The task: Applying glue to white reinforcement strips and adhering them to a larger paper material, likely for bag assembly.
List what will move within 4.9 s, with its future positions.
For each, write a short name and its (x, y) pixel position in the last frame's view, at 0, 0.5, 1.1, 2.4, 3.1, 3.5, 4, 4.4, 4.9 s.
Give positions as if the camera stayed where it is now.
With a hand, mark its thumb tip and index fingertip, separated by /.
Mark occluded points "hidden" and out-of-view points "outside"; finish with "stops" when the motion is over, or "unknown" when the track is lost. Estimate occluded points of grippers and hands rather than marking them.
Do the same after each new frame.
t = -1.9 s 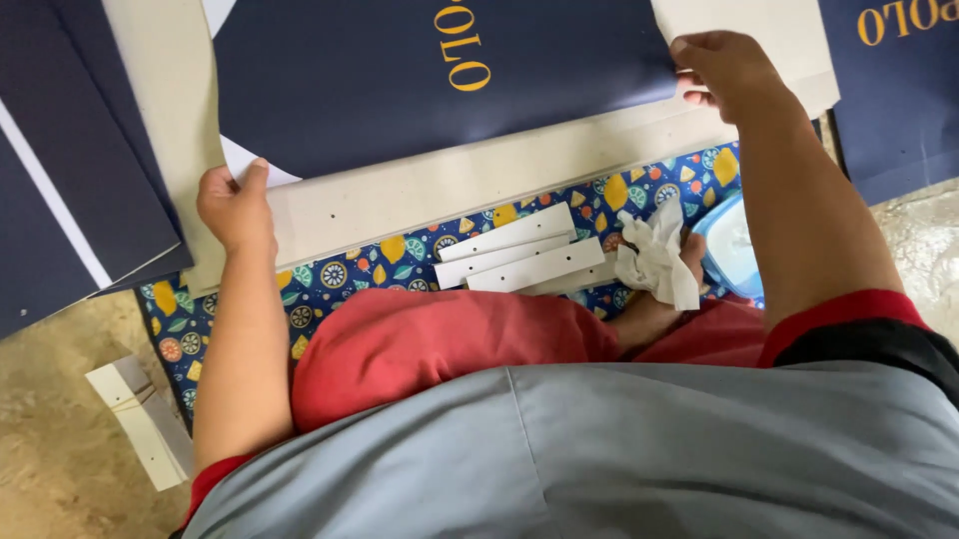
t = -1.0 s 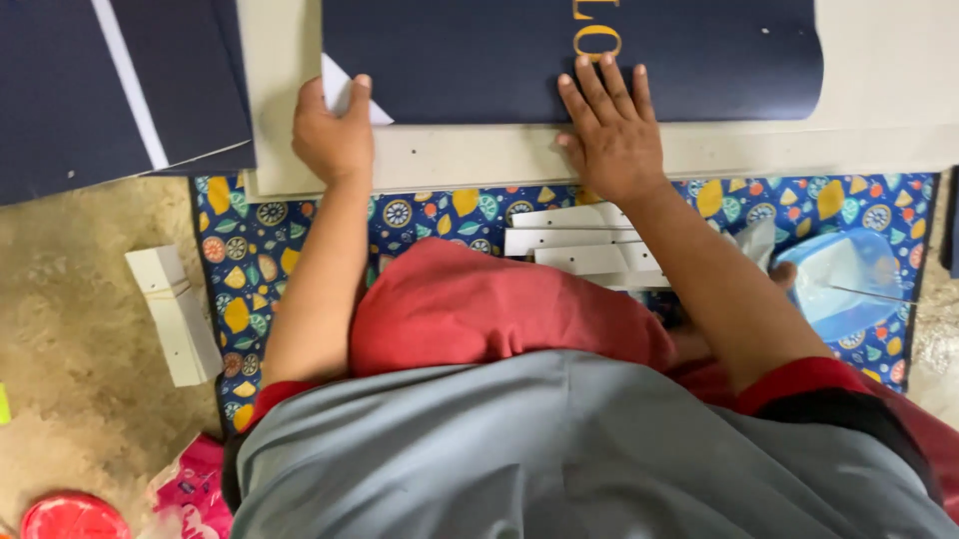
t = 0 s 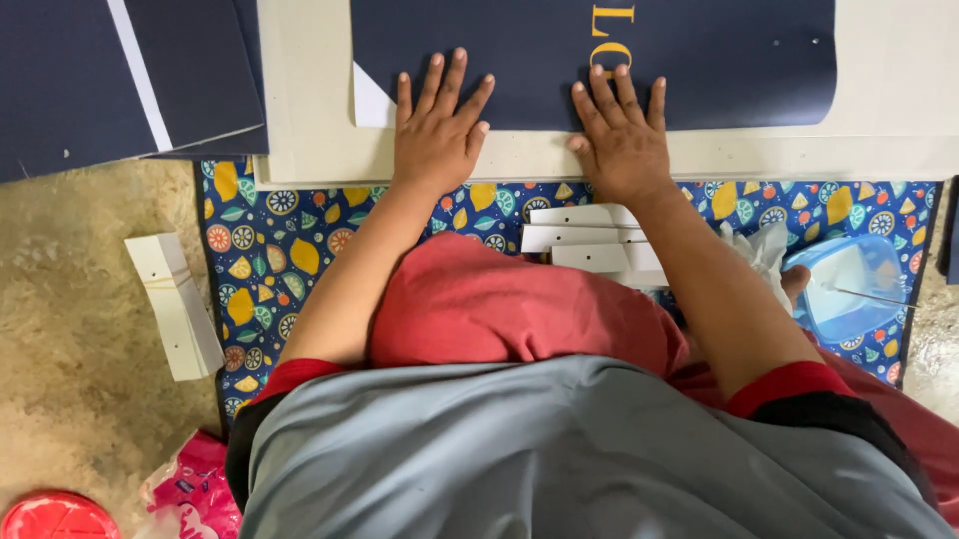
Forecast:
navy POLO paper bag: (592, 57) (591, 47) (566, 38) (622, 11) outside (614, 9) (675, 37) (652, 44) (548, 5)
left hand: (486, 119)/(487, 75) (492, 124)/(482, 70) (486, 121)/(475, 71) (492, 94)/(438, 27) (481, 99)/(432, 32) (495, 72)/(476, 91) (584, 118)/(543, 98) (451, 76)/(423, 47) (436, 175)/(418, 156)
right hand: (568, 136)/(580, 85) (527, 163)/(558, 99) (739, 134)/(773, 97) (496, 146)/(516, 87) (774, 134)/(800, 118) (755, 189)/(752, 183) (681, 265)/(673, 275) (869, 210)/(827, 221) (627, 220)/(623, 197)

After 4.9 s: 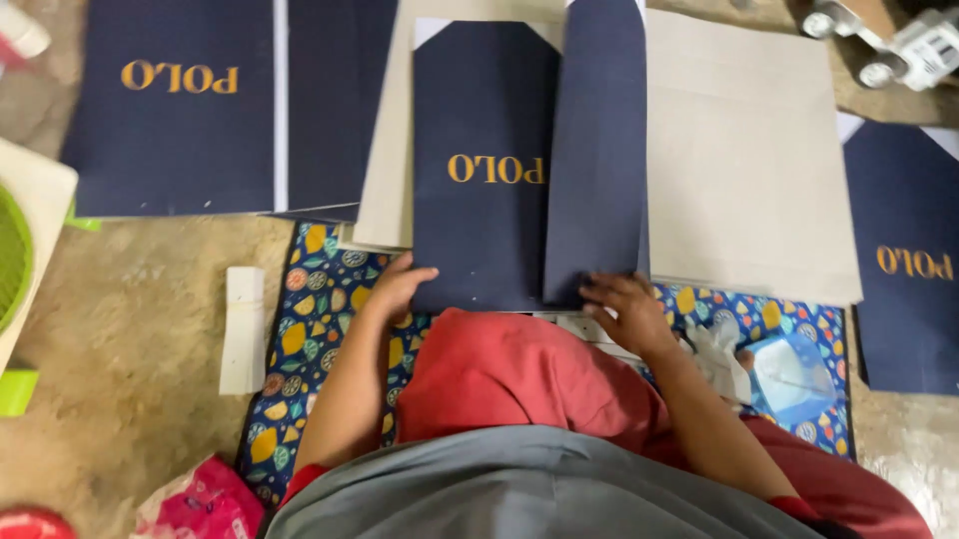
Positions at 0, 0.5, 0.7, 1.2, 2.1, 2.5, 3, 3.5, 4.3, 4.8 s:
navy POLO paper bag: (532, 162) (511, 149) (509, 146) (405, 52) (194, 122) (472, 203) stops
left hand: (446, 266)/(432, 254) (416, 237)/(406, 219) (399, 199)/(392, 176) (330, 162)/(288, 140) (368, 199)/(359, 204) (348, 176)/(345, 186) (365, 205)/(353, 177) (469, 271)/(486, 247) (602, 304)/(600, 299) (597, 296)/(605, 296)
right hand: (593, 303)/(590, 285) (661, 233)/(670, 232) (641, 243)/(646, 227) (489, 156)/(498, 137) (377, 137)/(403, 121) (450, 176)/(451, 166) (467, 240)/(459, 220) (615, 289)/(613, 266) (612, 325)/(621, 297) (603, 309)/(615, 301)

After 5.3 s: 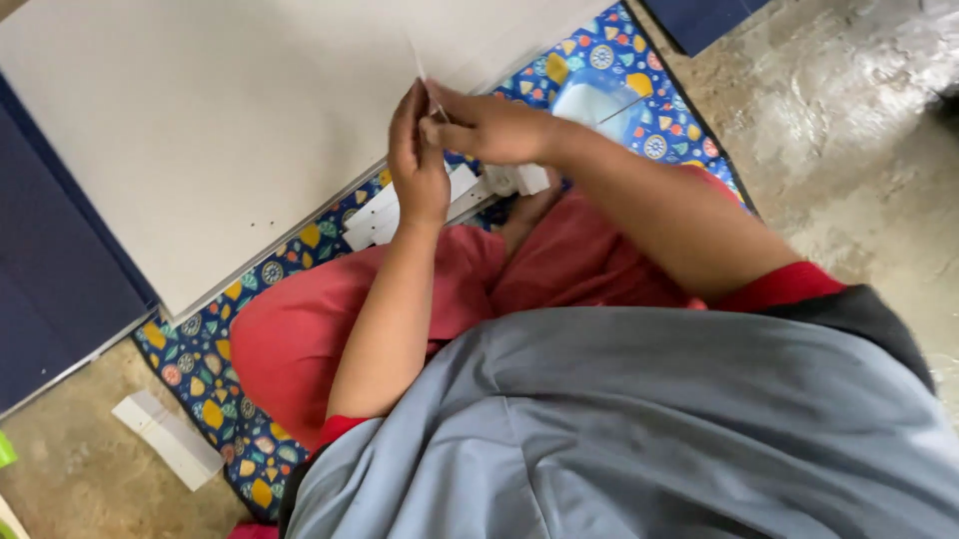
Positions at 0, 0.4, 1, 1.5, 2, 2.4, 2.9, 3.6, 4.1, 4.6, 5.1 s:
white reinforcement strip: (429, 90) (523, 122) (497, 120) (487, 123) (488, 127) (490, 126) (486, 127) (484, 98) (452, 137) (460, 147) (460, 147)
thin glue applicator stick: (617, 112) (617, 112) (582, 116) (551, 143) (554, 141) (547, 141) (541, 140) (528, 108) (450, 144) (493, 129) (494, 132)
left hand: (428, 127)/(424, 98) (483, 149)/(488, 121) (476, 143)/(473, 131) (470, 148)/(467, 115) (471, 150)/(467, 119) (472, 151)/(470, 118) (467, 154)/(468, 120) (447, 163)/(454, 103) (419, 199)/(430, 131) (422, 210)/(430, 137) (411, 213)/(423, 134)
right hand: (436, 138)/(438, 104) (604, 115)/(598, 81) (580, 117)/(580, 109) (563, 146)/(574, 140) (567, 115)/(582, 126) (574, 123)/(582, 128) (565, 138)/(573, 132) (600, 60)/(631, 49) (542, 92)/(574, 84) (571, 79)/(594, 85) (581, 80)/(606, 88)

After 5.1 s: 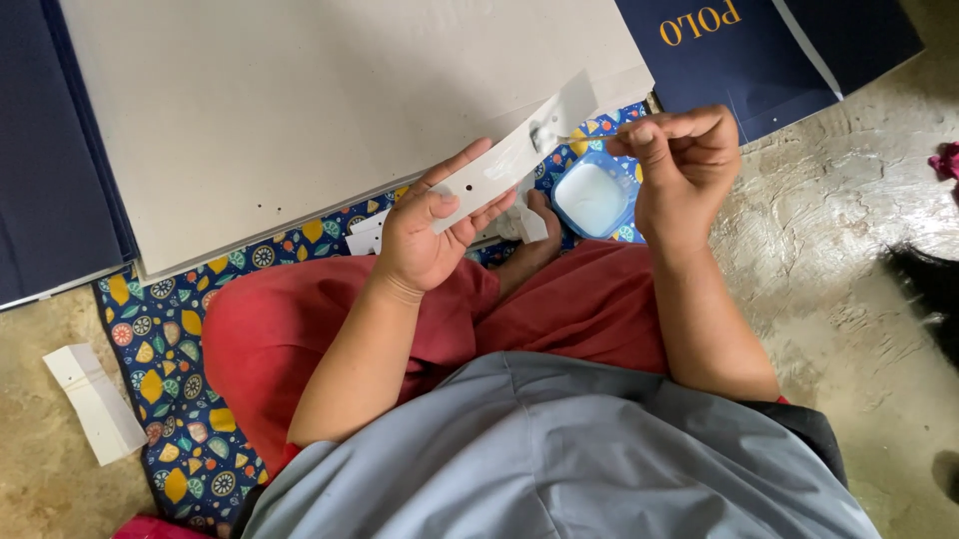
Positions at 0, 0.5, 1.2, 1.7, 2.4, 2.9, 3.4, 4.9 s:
white reinforcement strip: (514, 157) (518, 160) (518, 165) (528, 164) (490, 140) (536, 119) (523, 96) (535, 35)
thin glue applicator stick: (577, 138) (572, 145) (580, 154) (557, 171) (627, 184) stops
large off-white paper sheet: (337, 102) (337, 102) (337, 102) (337, 102) (337, 102) (337, 102) (337, 102) (362, 91)
left hand: (452, 206)/(482, 138) (456, 216)/(486, 147) (457, 215)/(488, 146) (464, 219)/(495, 148) (448, 182)/(462, 143) (505, 139)/(511, 146) (483, 129)/(474, 71) (452, 145)/(456, 135)
right hand: (640, 126)/(659, 138) (637, 127)/(659, 139) (638, 139)/(666, 150) (605, 169)/(632, 171) (647, 169)/(655, 166) (590, 147)/(572, 88) (573, 108)/(557, 75) (553, 83)/(562, 44)

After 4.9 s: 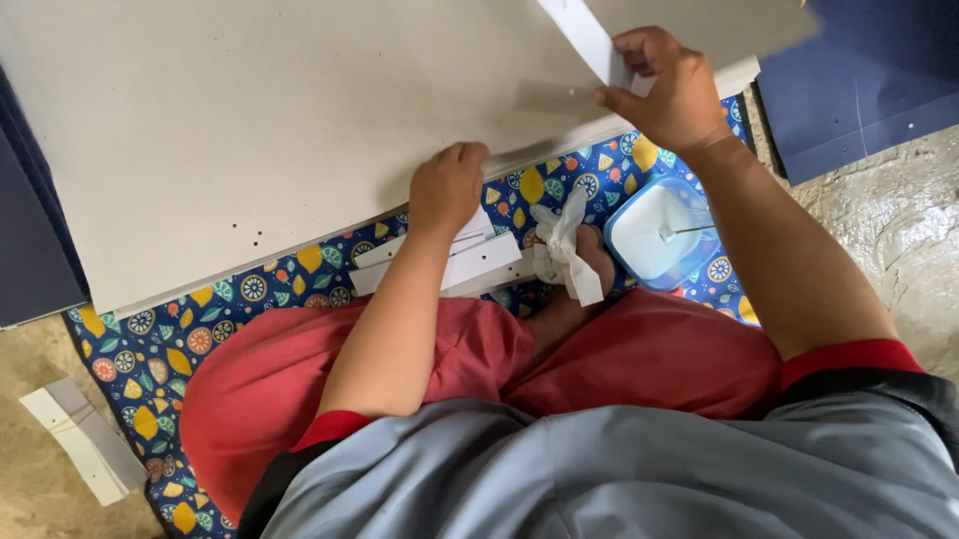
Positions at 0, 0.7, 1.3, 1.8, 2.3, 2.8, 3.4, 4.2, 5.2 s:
white reinforcement strip: (584, 36) (540, 85) (493, 104) (503, 113) (503, 115) (542, 127) (550, 139) (557, 108) (568, 140)
large off-white paper sheet: (367, 112) (371, 104) (358, 121) (295, 134) (301, 136) (351, 112) (365, 116) (392, 132) (367, 123)
left hand: (475, 165)/(479, 153) (514, 184)/(516, 199) (499, 167)/(509, 172) (507, 170)/(503, 162) (504, 174)/(508, 168) (517, 182)/(523, 186) (524, 187)/(466, 115) (522, 213)/(525, 173) (518, 190)/(493, 126)
right hand: (602, 98)/(619, 49) (572, 146)/(583, 106) (521, 171)/(529, 142) (518, 167)/(526, 148) (513, 178)/(524, 154) (593, 156)/(592, 110) (610, 152)/(601, 111) (606, 127)/(610, 83) (623, 152)/(616, 113)

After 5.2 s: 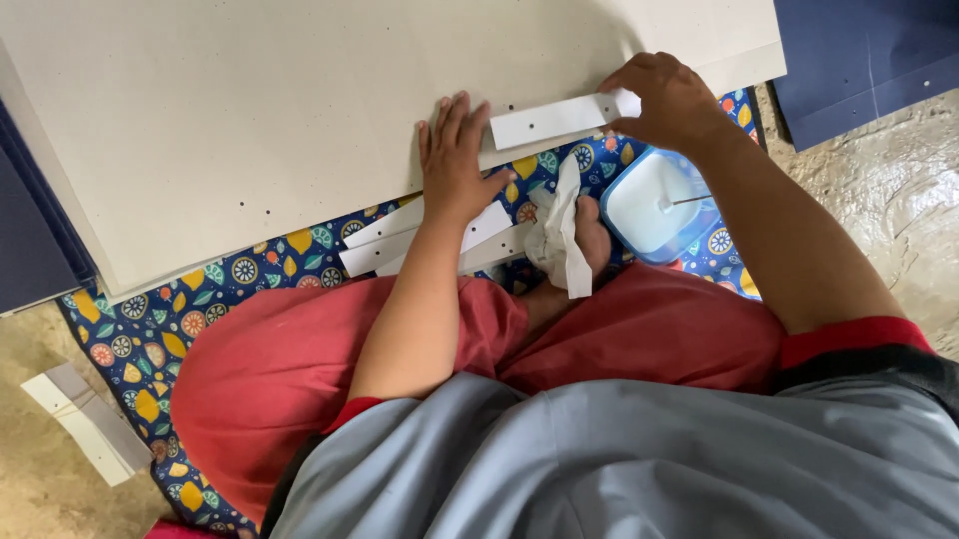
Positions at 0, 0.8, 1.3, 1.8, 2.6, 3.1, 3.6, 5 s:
white reinforcement strip: (560, 118) (550, 131) (560, 129) (557, 130) (555, 131) (556, 130) (559, 125) (543, 103)
large off-white paper sheet: (352, 102) (352, 102) (352, 102) (352, 102) (352, 102) (352, 102) (352, 102) (295, 116)
left hand: (511, 172)/(483, 106) (508, 164)/(502, 134) (505, 166)/(502, 135) (504, 167)/(500, 136) (503, 168)/(500, 137) (504, 167)/(500, 138) (505, 166)/(501, 139) (490, 144)/(485, 132)
right hand: (618, 130)/(610, 88) (604, 140)/(590, 97) (615, 131)/(610, 98) (614, 134)/(607, 104) (613, 137)/(607, 100) (615, 135)/(607, 97) (616, 121)/(606, 85) (593, 97)/(588, 110)

